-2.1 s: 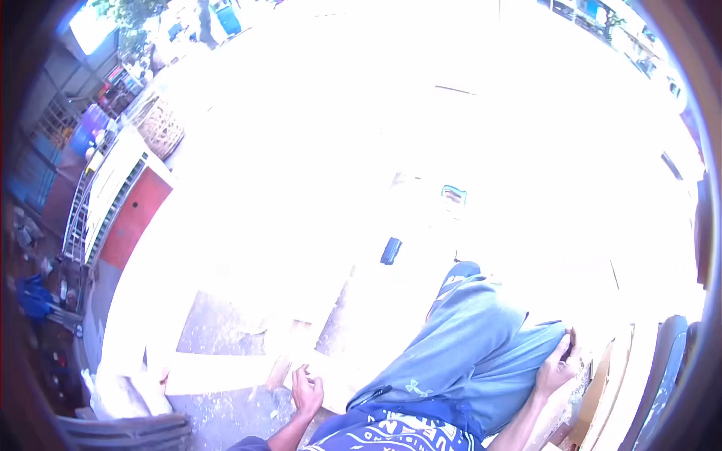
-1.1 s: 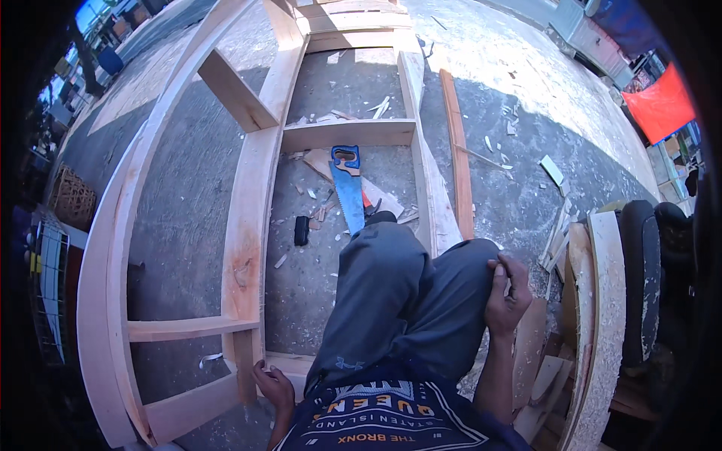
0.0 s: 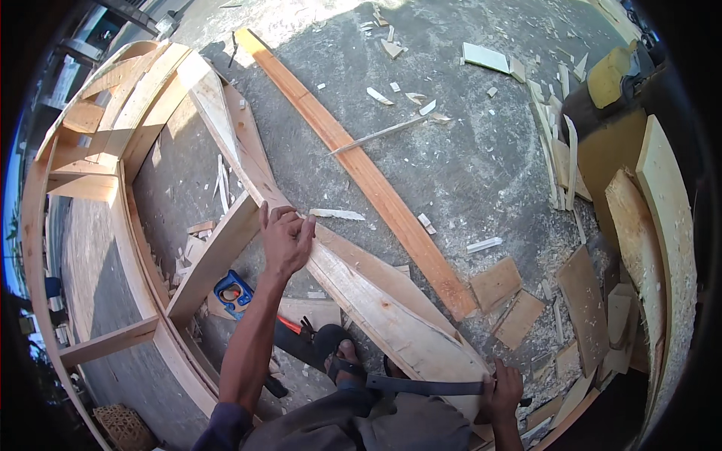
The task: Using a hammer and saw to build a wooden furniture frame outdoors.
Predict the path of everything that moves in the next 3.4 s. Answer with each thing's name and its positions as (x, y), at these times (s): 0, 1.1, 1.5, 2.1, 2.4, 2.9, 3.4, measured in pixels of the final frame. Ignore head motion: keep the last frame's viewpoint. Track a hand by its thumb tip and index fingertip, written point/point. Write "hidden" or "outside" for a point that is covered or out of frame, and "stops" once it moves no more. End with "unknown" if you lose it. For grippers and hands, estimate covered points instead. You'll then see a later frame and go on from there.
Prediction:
claw hammer with orange handle: (292, 325) (256, 290) (248, 329) (414, 292) (315, 322) (265, 320) (290, 289)
metal try square with red handle: (440, 388) (553, 286) (557, 307) stops
left hand: (313, 219)/(307, 229) (252, 286)/(254, 294) (162, 377)/(195, 377) (340, 310)/(363, 312) (418, 307)/(406, 286) (419, 270)/(414, 267) (395, 250)/(398, 261)
right hand: (481, 375)/(494, 362) (551, 325)/(562, 308) (466, 371)/(499, 323) (418, 320)/(426, 295) (340, 348)/(318, 318) (276, 323)/(251, 297) (309, 316)/(288, 286)

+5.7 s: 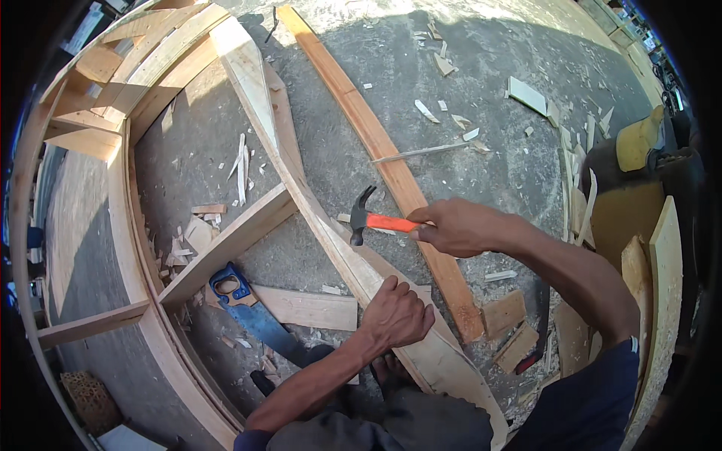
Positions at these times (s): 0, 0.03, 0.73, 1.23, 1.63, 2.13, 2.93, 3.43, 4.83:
claw hammer with orange handle: (395, 223) (393, 222) (425, 159) (424, 199) (406, 206) (423, 192) (309, 312) (352, 285) (482, 320)
brown rectangular wood block: (518, 347) (518, 347) (518, 347) (518, 347) (518, 347) (518, 347) (518, 347) hidden (468, 347)
left hand: (428, 304)/(408, 312) (428, 304)/(407, 312) (424, 305)/(405, 312) (419, 308)/(401, 317) (418, 309)/(400, 316) (417, 312)/(398, 319) (428, 299)/(425, 287) (427, 296)/(417, 289) (354, 300)/(345, 299)
right hand: (416, 177)/(415, 170) (413, 191)/(413, 183) (428, 206)/(423, 198) (434, 229)/(431, 225) (421, 244)/(414, 236) (420, 236)/(422, 236) (353, 322)/(325, 291) (409, 323)/(395, 292) (472, 359)/(491, 335)

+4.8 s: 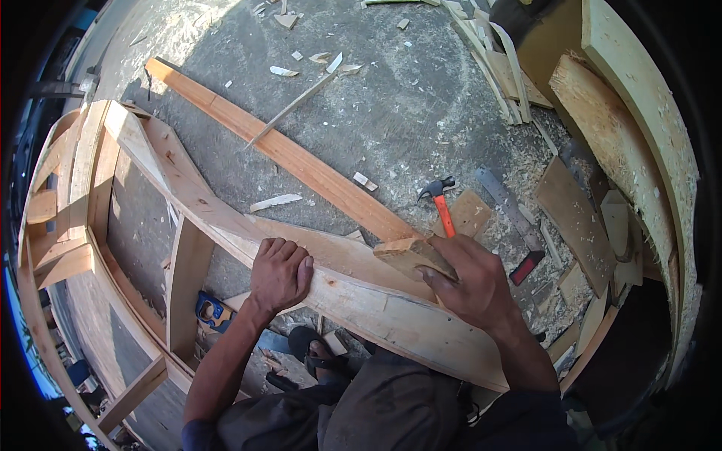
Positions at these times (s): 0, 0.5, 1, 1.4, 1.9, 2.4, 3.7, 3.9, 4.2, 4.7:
brown rectangular wood block: (413, 258) (353, 271) (350, 242) (350, 255) (445, 236) stops
left hand: (308, 256)/(303, 259) (313, 259)/(306, 261) (314, 258)/(307, 261) (319, 255)/(310, 255) (271, 298)/(253, 274) (276, 313)/(262, 280) (231, 274)/(226, 257) (225, 221)/(221, 206) (254, 206)/(249, 219) (261, 217)/(259, 230)
right hand: (428, 269)/(436, 239) (351, 293)/(349, 255) (359, 256)/(356, 223) (354, 264)/(349, 238) (462, 231)/(471, 204) (348, 318)/(337, 294) (348, 294)/(343, 284) (349, 270)/(344, 259) (357, 207)/(351, 195) (382, 25)/(374, 6)

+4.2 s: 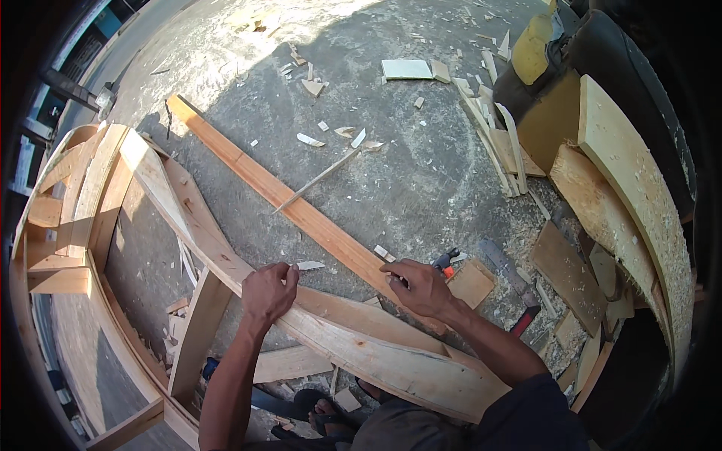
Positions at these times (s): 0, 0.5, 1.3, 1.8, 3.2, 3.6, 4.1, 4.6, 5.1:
pale whitish wood block: (406, 70) (406, 70) (417, 85) (406, 166) (232, 302) (264, 284) (291, 286) (342, 328) (337, 332)
left hand: (294, 266)/(285, 278) (301, 277)/(295, 289) (289, 285)/(283, 297) (272, 269)/(270, 273) (203, 280)/(202, 281) (241, 282)/(224, 255) (289, 234)/(281, 235) (346, 260)/(343, 272) (328, 345)/(344, 308)
right hand: (391, 274)/(385, 264) (404, 103)/(399, 83) (415, 102)/(413, 80) (413, 196)/(406, 162) (276, 320)/(266, 293) (307, 298)/(293, 269) (331, 267)/(330, 248) (353, 328)/(352, 261) (361, 338)/(355, 316)

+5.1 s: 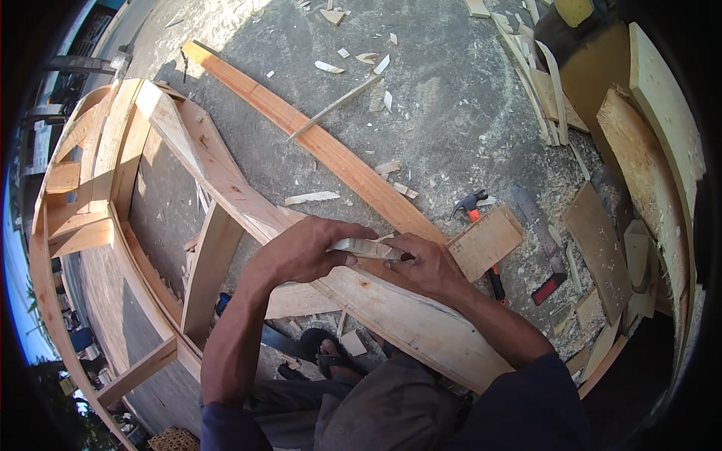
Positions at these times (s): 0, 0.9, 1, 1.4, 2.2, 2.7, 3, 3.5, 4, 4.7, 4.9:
pale whitish wood block: (367, 249) (361, 255) (359, 257) (354, 258) (335, 250) (323, 251) (333, 246) (314, 241) (297, 238) (305, 245) (309, 243)
dark pencil: hidden hidden hidden hidden hidden hidden hidden hidden (533, 375) (566, 354) (566, 324)
left hand: (357, 265)/(374, 229) (350, 277)/(361, 248) (349, 277)/(361, 249) (346, 275)/(358, 250) (320, 269)/(335, 240) (304, 262)/(324, 239) (300, 259)/(322, 237) (284, 253)/(303, 227) (274, 250)/(287, 221) (284, 258)/(298, 232) (285, 259)/(300, 233)
right hand: (389, 263)/(385, 241) (384, 258)/(380, 234) (381, 258)/(376, 237) (376, 259)/(372, 241) (357, 253)/(351, 236) (351, 252)/(343, 235) (361, 249)/(357, 235) (581, 319)/(586, 306) (538, 377)/(539, 373) (559, 378)/(562, 367) (561, 341)/(562, 327)

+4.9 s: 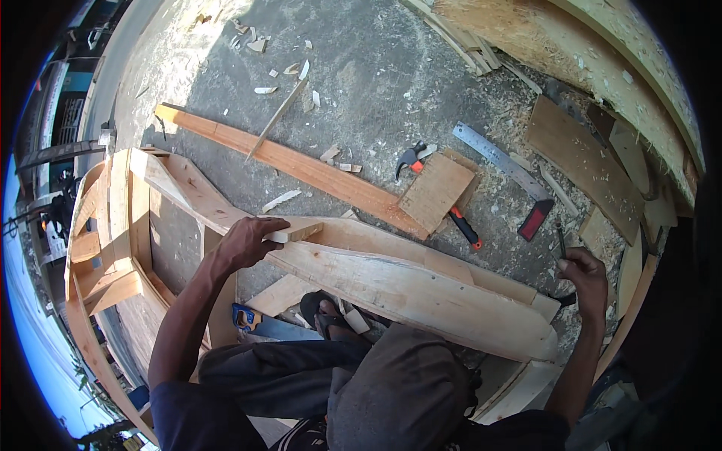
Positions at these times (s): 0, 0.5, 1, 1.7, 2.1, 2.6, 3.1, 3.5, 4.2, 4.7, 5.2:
metal try square with red handle: (510, 167) (510, 167) (510, 167) (510, 167) (510, 167) (510, 167) (510, 167) (510, 167) (511, 164) (477, 123) (258, 232)
pale whitish wood block: (294, 230) (296, 235) (295, 236) (296, 238) (293, 239) (291, 240) (268, 217) (265, 239) (291, 249) (266, 244) (279, 232)
dark pencil: (562, 242) (347, 227) (314, 248) (317, 252) (316, 249) (315, 249) (355, 226) (442, 202) (548, 194) (544, 172) (312, 238)
left hand: (278, 247)/(285, 223) (279, 250)/(288, 224) (275, 252)/(287, 227) (273, 252)/(286, 229) (271, 251)/(285, 229) (270, 255)/(283, 232) (255, 225)/(257, 211) (263, 224)/(270, 206) (301, 286)/(271, 234) (275, 271)/(243, 242) (313, 291)/(270, 247)
right hand: (561, 261)/(560, 247) (343, 226)/(337, 221) (305, 259)/(301, 258) (312, 262)/(303, 258) (311, 262)/(303, 257) (309, 261)/(301, 258) (349, 228)/(345, 225) (433, 202)/(431, 197) (538, 208)/(551, 188) (513, 164)/(525, 170) (286, 249)/(307, 246)

